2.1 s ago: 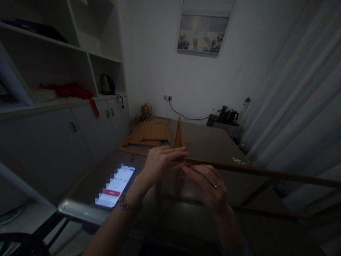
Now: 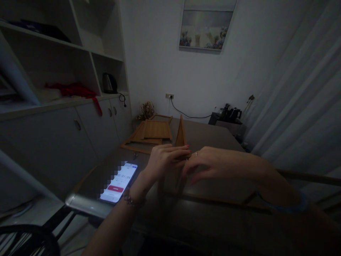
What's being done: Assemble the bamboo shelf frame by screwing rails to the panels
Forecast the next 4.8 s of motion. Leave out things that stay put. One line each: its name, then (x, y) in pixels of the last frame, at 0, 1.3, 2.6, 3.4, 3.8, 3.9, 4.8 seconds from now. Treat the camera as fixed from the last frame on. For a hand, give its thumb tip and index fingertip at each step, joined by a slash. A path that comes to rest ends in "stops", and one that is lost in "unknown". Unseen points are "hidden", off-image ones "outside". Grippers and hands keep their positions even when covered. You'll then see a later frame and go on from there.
metal hex key: (188, 160) (186, 170) (186, 170) (187, 166) stops
long bamboo ladder-like side frame: (250, 178) (250, 168) stops
right hand: (192, 183)/(185, 185) (188, 184)/(195, 178) (179, 174)/(183, 166) (187, 181)/(179, 178) (183, 177)/(172, 174) (181, 177)/(171, 176) (184, 173)/(187, 171)

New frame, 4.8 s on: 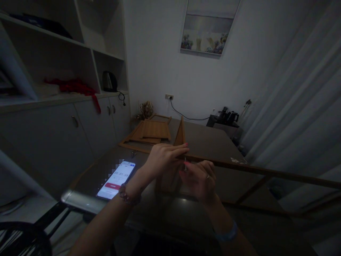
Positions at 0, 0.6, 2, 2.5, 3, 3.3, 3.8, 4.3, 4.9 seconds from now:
metal hex key: (185, 164) (185, 161) (186, 161) hidden hidden hidden (199, 178) stops
long bamboo ladder-like side frame: (246, 169) (246, 169) (245, 169) (246, 169) (246, 169) (240, 167) (236, 167) stops
slatted bamboo shelf panel: (180, 136) (180, 137) (181, 136) (181, 146) stops
left hand: (186, 161)/(188, 150) (185, 161)/(188, 150) (184, 161)/(189, 149) (186, 162)/(190, 146) (166, 200)/(173, 195) (177, 198)/(174, 181) (178, 192)/(171, 172) (176, 194)/(172, 176) (174, 198)/(171, 180)
right hand: (181, 170)/(185, 168) (184, 165)/(189, 176) (186, 168)/(184, 171) (201, 181)/(202, 184) (202, 182)/(203, 185) (202, 183)/(200, 184) (201, 184)/(198, 183) (200, 185)/(197, 184) (183, 194)/(182, 183)

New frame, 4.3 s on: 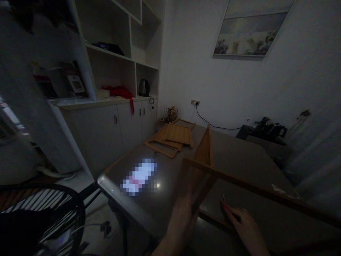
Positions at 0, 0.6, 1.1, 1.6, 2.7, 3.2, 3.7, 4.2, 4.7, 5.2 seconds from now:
long bamboo ladder-like side frame: (280, 198) (282, 201) (284, 203) (285, 204) (287, 205) (289, 210) (288, 211) (288, 210) (286, 207) (283, 205)
left hand: (194, 210)/(191, 187) (191, 214)/(190, 192) (193, 219)/(190, 194) (190, 214)/(189, 192) (187, 218)/(190, 199) (180, 220)/(187, 207) (184, 208)/(176, 187) (181, 207)/(175, 190) (173, 200)/(172, 180) (154, 158)/(152, 158)
right hand: (225, 208)/(221, 206) (203, 213)/(202, 199) (209, 218)/(208, 217) (204, 215)/(204, 215) (204, 216)/(203, 213) (203, 218)/(201, 216) (194, 215)/(192, 210) stops

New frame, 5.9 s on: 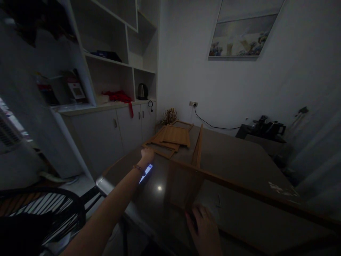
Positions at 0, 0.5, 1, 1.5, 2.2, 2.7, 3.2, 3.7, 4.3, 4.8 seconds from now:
long bamboo ladder-like side frame: (276, 203) (277, 204) (277, 203) (275, 202) (275, 202) (269, 201) (271, 202) (265, 200) (272, 201) (274, 204)
small dark screw: hidden hidden hidden (154, 166) (179, 235) (167, 204) (159, 183) hidden hidden hidden
left hand: (155, 156)/(152, 153) (156, 157)/(154, 153) (158, 155)/(156, 152) (155, 172)/(160, 177) (179, 231)/(178, 239) (167, 208)/(169, 199) (159, 186)/(162, 181) (165, 186)/(171, 187) unknown
right hand: (189, 213)/(189, 209) (188, 213)/(189, 209) (188, 213)/(189, 210) (194, 215)/(197, 203) (182, 241)/(179, 240) (183, 226)/(180, 224) (186, 220)/(180, 219) (186, 215)/(180, 213) (183, 210)/(192, 205) (184, 212)/(187, 203)

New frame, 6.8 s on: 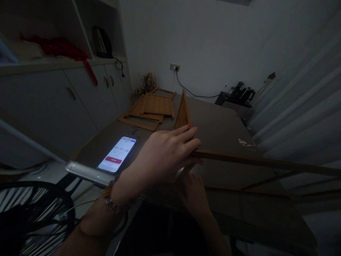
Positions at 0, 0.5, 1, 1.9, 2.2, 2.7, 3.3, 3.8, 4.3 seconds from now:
right hand: (174, 186)/(178, 178) (173, 186)/(176, 178) (174, 185)/(177, 178) (174, 185)/(177, 179) (175, 187)/(181, 187) (176, 186)/(175, 190) (175, 186)/(178, 186) (173, 185)/(182, 183) (174, 187)/(182, 185)

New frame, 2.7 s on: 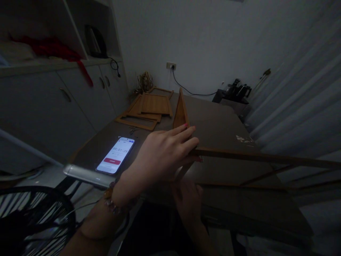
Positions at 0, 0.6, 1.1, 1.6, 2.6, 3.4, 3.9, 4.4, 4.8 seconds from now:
metal hex key: (202, 159) (202, 159) (202, 159) (202, 159) (202, 159) (179, 191) hidden hidden hidden
right hand: (176, 185)/(175, 188) (175, 184)/(178, 185) (173, 183)/(182, 181) (174, 185)/(182, 183) (203, 162)/(197, 156) (180, 206)/(175, 203) (173, 203)/(168, 203) stops

